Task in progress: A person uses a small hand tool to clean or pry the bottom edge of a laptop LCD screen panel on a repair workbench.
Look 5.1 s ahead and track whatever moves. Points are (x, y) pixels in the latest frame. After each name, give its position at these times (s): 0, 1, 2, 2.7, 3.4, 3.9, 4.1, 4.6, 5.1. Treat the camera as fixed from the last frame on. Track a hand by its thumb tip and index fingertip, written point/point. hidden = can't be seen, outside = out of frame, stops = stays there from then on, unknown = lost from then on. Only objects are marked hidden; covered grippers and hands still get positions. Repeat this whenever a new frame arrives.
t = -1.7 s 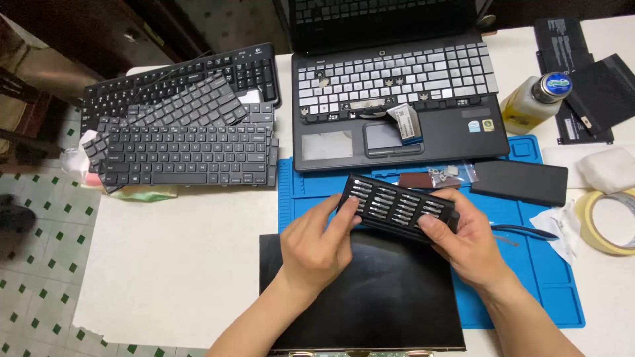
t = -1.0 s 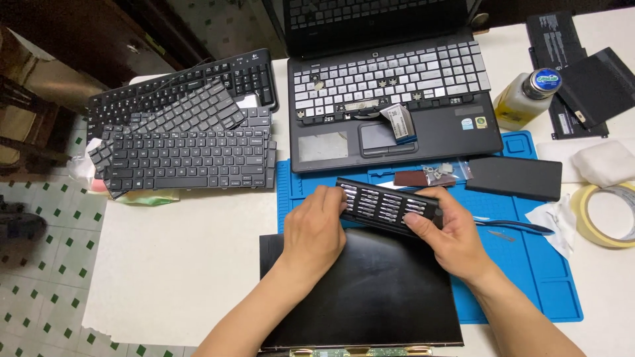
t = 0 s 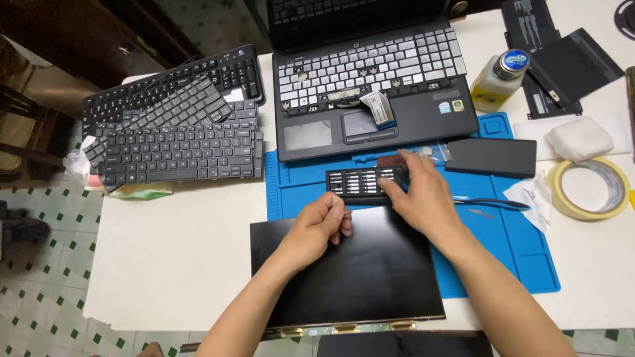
black precision screwdriver: hidden (472, 296) (466, 341) (461, 333) (432, 333) (428, 337) (428, 337) (422, 337) (421, 331)
left hand: (340, 205)/(346, 221) (403, 293)/(406, 304) (412, 338)/(415, 348) (404, 339)/(411, 332) (400, 329)/(410, 332) (395, 321)/(407, 341) stops
right hand: (381, 181)/(400, 152) (504, 279)/(458, 294) (456, 344)/(461, 344) (448, 331)/(489, 331) (423, 337)/(427, 328) (422, 336)/(435, 342) (421, 336)/(424, 336) (424, 332)/(416, 335) (415, 333)/(420, 326)

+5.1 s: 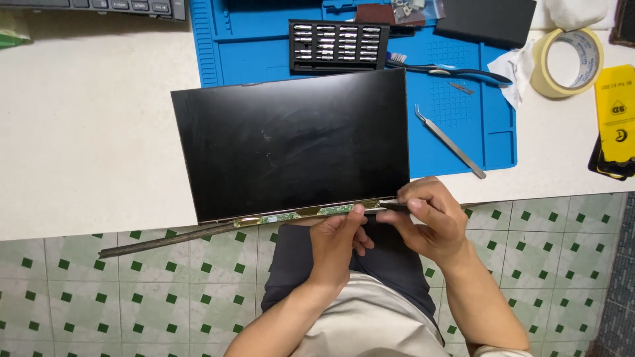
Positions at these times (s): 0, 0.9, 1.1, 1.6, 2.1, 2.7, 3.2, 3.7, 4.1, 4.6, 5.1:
black precision screwdriver: (401, 207) (408, 209) (411, 211) (409, 212) (414, 209) (418, 213) (425, 208) (423, 208) (425, 208) (429, 204) (424, 200)
left hand: (360, 207)/(367, 221) (361, 207)/(368, 220) (362, 206)/(368, 220) (361, 206)/(366, 220) (361, 206)/(366, 220) (363, 207)/(368, 220) (364, 207)/(372, 223) (384, 231)/(387, 233) (383, 211)/(385, 200) (385, 208)/(385, 214) (382, 213)/(384, 206)
right hand: (390, 211)/(406, 200) (400, 209)/(423, 201) (399, 210)/(425, 203) (386, 213)/(423, 202) (399, 208)/(433, 198) (397, 219)/(441, 207) (411, 211)/(454, 201) (400, 214)/(457, 203) (411, 209)/(460, 201) (411, 213)/(463, 196) (411, 206)/(460, 181)

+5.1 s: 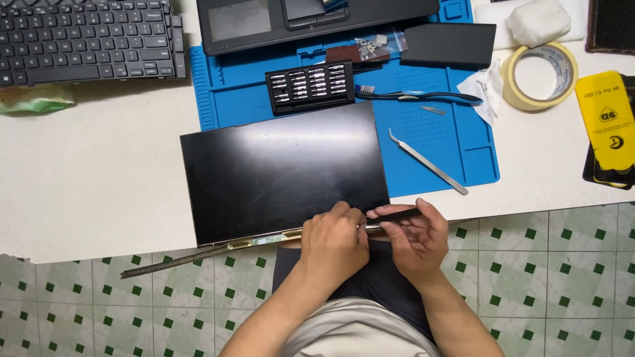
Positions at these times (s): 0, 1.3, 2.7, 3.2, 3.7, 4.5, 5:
black precision screwdriver: (393, 217) (468, 174) (431, 201) (446, 195) (420, 179) (435, 146) (430, 152)
laptop LCD screen panel: (285, 174) (285, 174) (300, 174) (303, 179) (298, 188) (299, 191) (284, 192)
curved metal tweezers: (429, 164) (429, 164) (429, 164) (429, 164) (429, 164) (429, 137) (435, 136)
left hand: (358, 231)/(361, 225) (384, 175)/(393, 163) (212, 263)/(192, 243) (210, 265)/(200, 240) (216, 251)/(214, 231) (227, 227)/(225, 201) (214, 232)/(212, 205)
right hand: (384, 223)/(422, 197) (457, 179)/(513, 153) (421, 204)/(461, 176) (440, 199)/(470, 164) (404, 177)/(400, 167) (451, 154)/(444, 149) (443, 158)/(444, 154)

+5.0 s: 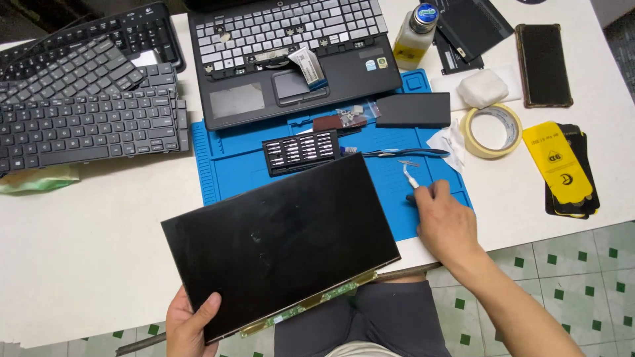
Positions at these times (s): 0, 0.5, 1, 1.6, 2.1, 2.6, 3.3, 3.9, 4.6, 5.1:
black precision screwdriver: (413, 199) (450, 178) (426, 180) (424, 151) (441, 110) (404, 258) (305, 290) (273, 284) stops
laptop LCD screen panel: (281, 246) (283, 246) (282, 247) (281, 245) (302, 216) (310, 206) (311, 199) (306, 202) (315, 200) (311, 201)
curved metal tweezers: (415, 184) (451, 172) (455, 188) (460, 206) stops
blue and black toothbrush: (395, 153) (395, 153) (395, 153) (398, 157) (403, 123) (402, 138) stops
left hand: (218, 294)/(214, 267) (221, 291)/(216, 265) (225, 295)/(220, 269) (226, 292)/(221, 265) (249, 259)/(239, 233) (243, 253)/(232, 221) (248, 286)/(237, 262) (268, 289)/(237, 258) (278, 292)/(250, 265) (275, 289)/(249, 265)
right hand: (425, 203)/(425, 199) (442, 182)/(445, 176) (429, 184)/(415, 176) (423, 153)/(418, 148) (426, 117)/(432, 100) (397, 264)/(378, 251) (290, 293)/(291, 289) (276, 290)/(278, 275) (276, 286)/(285, 268) (274, 285)/(284, 267)

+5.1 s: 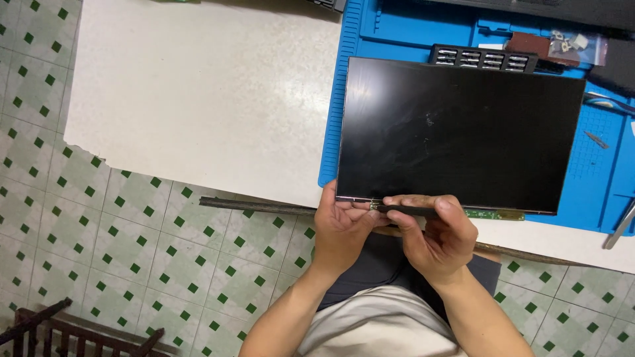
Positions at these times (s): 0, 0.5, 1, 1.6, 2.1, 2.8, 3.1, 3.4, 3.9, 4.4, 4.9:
black precision screwdriver: (411, 210) (386, 211) (393, 209) (390, 212) (389, 214) (388, 208) (389, 208) (388, 207) (389, 209) (390, 206) (397, 203)
right hand: (397, 213)/(441, 201) (377, 213)/(387, 206) (379, 210)/(400, 202) (385, 212)/(392, 207) (386, 212)/(391, 206) (381, 209)/(399, 194) (374, 210)/(404, 196) (368, 213)/(399, 192) (374, 210)/(402, 195) (378, 209)/(406, 196) (387, 208)/(416, 192)

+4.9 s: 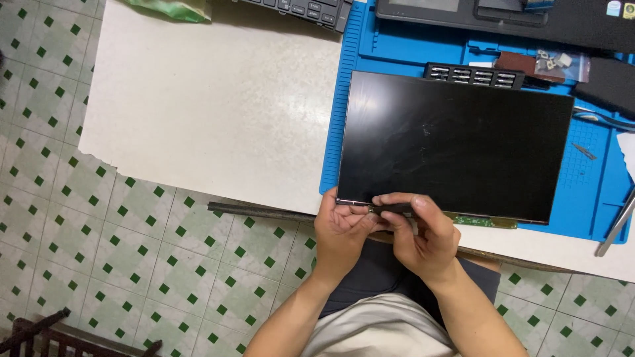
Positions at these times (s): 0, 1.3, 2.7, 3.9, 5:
black precision screwdriver: (394, 208) (410, 198) outside outside outside
laptop LCD screen panel: (452, 148) (455, 148) (419, 152) (484, 152) (484, 152)
left hand: (373, 216)/(356, 190) (372, 216)/(354, 189) (352, 212)/(322, 183) (582, 170)/(587, 175) (581, 147)/(600, 146)
right hand: (384, 214)/(411, 197) (390, 207)/(436, 181) outside outside outside

